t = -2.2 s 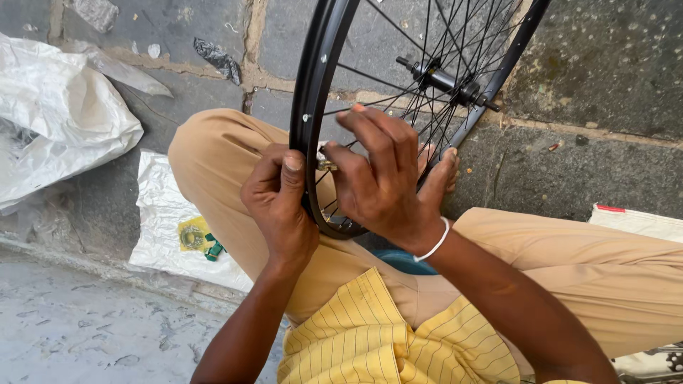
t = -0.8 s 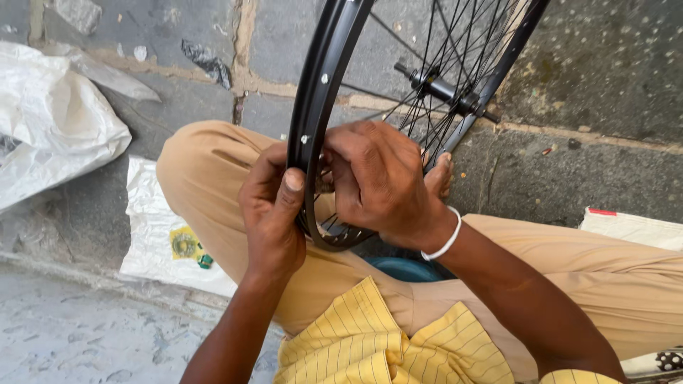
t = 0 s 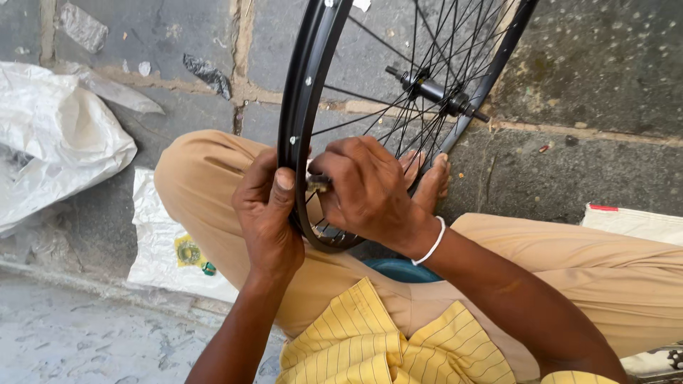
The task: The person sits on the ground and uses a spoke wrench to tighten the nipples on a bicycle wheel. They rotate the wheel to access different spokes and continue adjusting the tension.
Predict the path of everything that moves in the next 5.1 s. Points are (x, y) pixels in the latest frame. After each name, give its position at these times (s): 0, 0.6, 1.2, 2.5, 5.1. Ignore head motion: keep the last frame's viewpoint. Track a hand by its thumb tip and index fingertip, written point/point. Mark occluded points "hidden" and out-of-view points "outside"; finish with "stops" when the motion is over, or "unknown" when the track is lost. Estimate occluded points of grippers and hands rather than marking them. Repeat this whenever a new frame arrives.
left hand: (284, 179)/(297, 161) (287, 175)/(306, 168) (280, 161)/(296, 165) (280, 173)/(300, 162) unknown
right hand: (318, 175)/(321, 164) (321, 194)/(327, 187) (320, 177)/(324, 170) (320, 189)/(323, 180) (387, 156)/(389, 151)

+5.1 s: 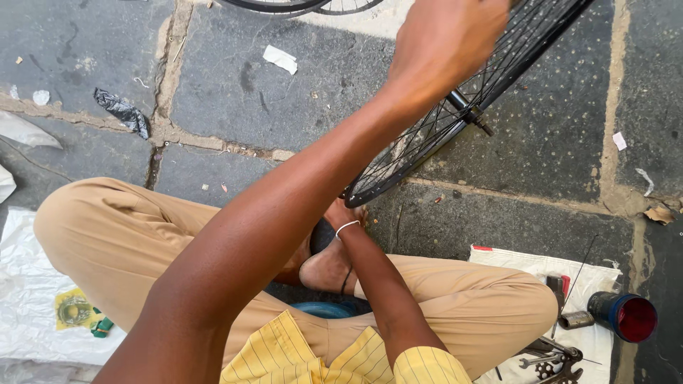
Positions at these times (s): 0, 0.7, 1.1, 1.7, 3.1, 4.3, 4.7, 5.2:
black spoked bicycle wheel: hidden (371, 145) (382, 154) (382, 154) (368, 151) stops
round metal spoke wrench: hidden (368, 250) (286, 219) (278, 216) (253, 222) stops
right hand: (315, 196)/(316, 191) (368, 253)/(362, 253) (282, 243)/(295, 220) (279, 237)/(280, 202) (266, 235)/(264, 210) (263, 231)/(252, 194) (252, 241)/(247, 198) (262, 233)/(264, 207)

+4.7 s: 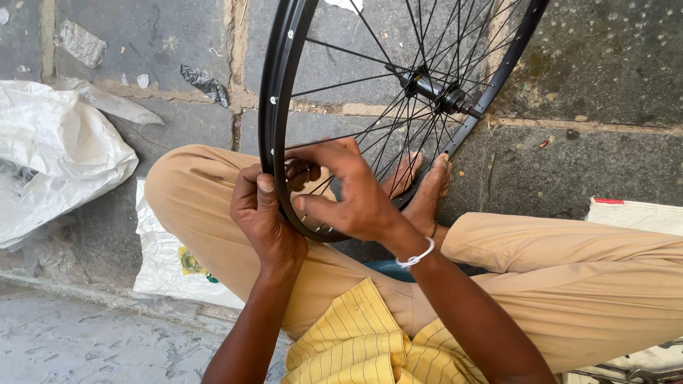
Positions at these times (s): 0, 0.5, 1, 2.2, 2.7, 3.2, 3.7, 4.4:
black spoked bicycle wheel: (429, 89) (430, 90) (432, 90) (398, 94) (409, 97) (416, 89) (426, 90) (440, 91)
round metal spoke wrench: (298, 174) (296, 175) (296, 170) (291, 190) (292, 194) (290, 187) (307, 178) (314, 182)
left hand: (263, 179)/(274, 170) (263, 174)/(275, 169) (264, 176)/(277, 171) (264, 193)/(279, 196) (262, 189)/(279, 191) (268, 176)/(285, 186) (283, 184)/(304, 174) (296, 179)/(316, 167)
right hand: (300, 194)/(292, 149) (307, 185)/(305, 157) (311, 193)/(297, 154) (297, 207)/(294, 178) (302, 212)/(296, 180) (299, 192)/(304, 181) (314, 212)/(314, 179) (322, 208)/(325, 195)

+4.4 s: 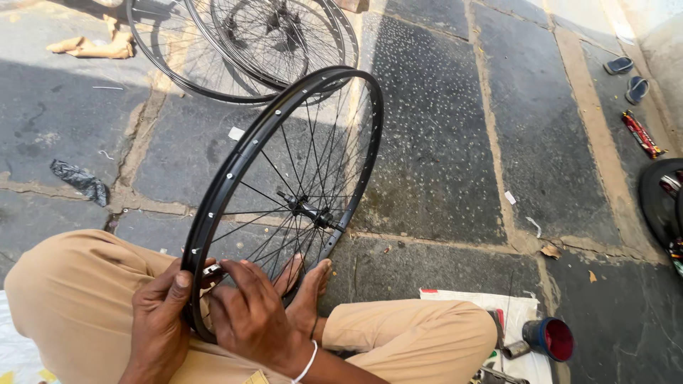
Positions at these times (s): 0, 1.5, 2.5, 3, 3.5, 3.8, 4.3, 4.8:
black spoked bicycle wheel: (307, 210) (301, 216) stops
round metal spoke wrench: (212, 272) (196, 283) (197, 287) stops
left hand: (186, 274)/(204, 264) (156, 287)/(167, 290) (162, 288)/(180, 279) (162, 287)/(175, 279) (162, 290)/(173, 278) (158, 289)/(170, 289) stops
right hand: (215, 297)/(223, 282) (204, 302)/(201, 272) (192, 304)/(207, 292) (201, 296)/(200, 268) (201, 295)/(207, 270) (199, 307)/(204, 275) (207, 301)/(199, 260) (205, 316)/(202, 286)

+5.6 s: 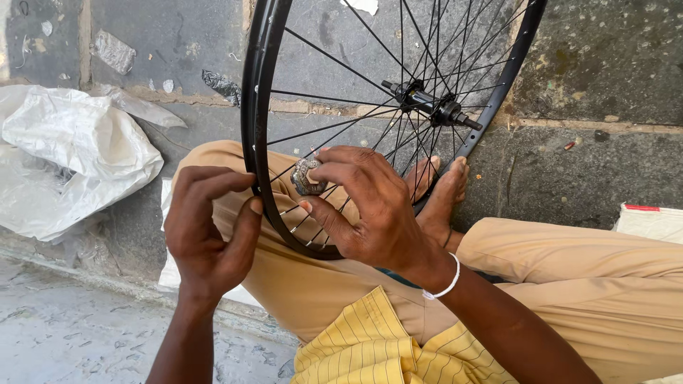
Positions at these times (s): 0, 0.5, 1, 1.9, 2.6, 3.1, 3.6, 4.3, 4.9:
black spoked bicycle wheel: (425, 102) (428, 110) (425, 109) (398, 112) (370, 116) (375, 120) (385, 117) (390, 115) (395, 111)
round metal spoke wrench: (308, 177) (281, 184) (281, 178) (275, 177) (268, 181) (264, 176) (270, 183) (267, 179) (271, 174)
left hand: (252, 195)/(245, 183) (244, 188)/(262, 188) (241, 186)/(259, 175) (245, 185)/(258, 179) (234, 181)/(253, 175) (239, 184)/(263, 177) (238, 182)/(256, 171) (235, 176)/(257, 168) (238, 172)/(258, 166)
right hand: (305, 202)/(317, 173) (293, 198)/(280, 174) (291, 197)/(288, 176) (285, 203)/(270, 163) (271, 190)/(269, 179) (276, 205)/(266, 169) (270, 186)/(275, 175) stops

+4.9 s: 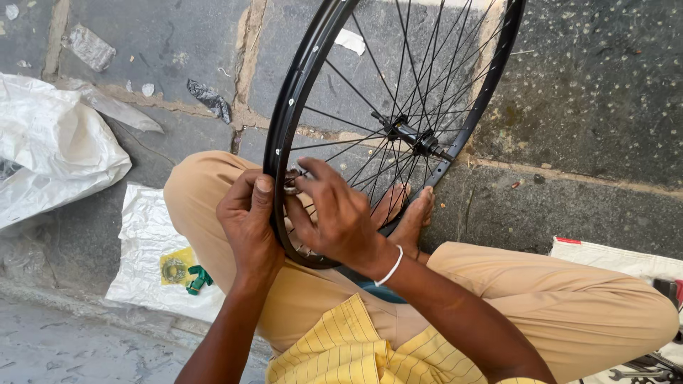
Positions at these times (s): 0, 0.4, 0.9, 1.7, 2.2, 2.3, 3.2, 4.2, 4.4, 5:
round metal spoke wrench: (295, 179) (289, 179) (289, 177) (298, 176) (296, 180) (293, 183) (296, 181) (297, 174) (297, 173) (307, 169)
left hand: (263, 176)/(278, 172) (261, 175)/(273, 175) (263, 173)/(275, 172) (268, 182)/(281, 170) (263, 180)/(278, 170) (262, 185)/(276, 173) (265, 178)/(278, 170) (267, 174)/(280, 175) (267, 170)/(280, 167) (259, 154)/(279, 159)
right hand: (292, 194)/(299, 178) (291, 191)/(297, 170) (293, 180)/(299, 170) (294, 185)/(306, 171) (298, 201)/(309, 186) (295, 191)/(307, 172) (296, 187)/(307, 170) (296, 192)/(308, 175) (292, 185)/(306, 162) (301, 184)/(306, 159)

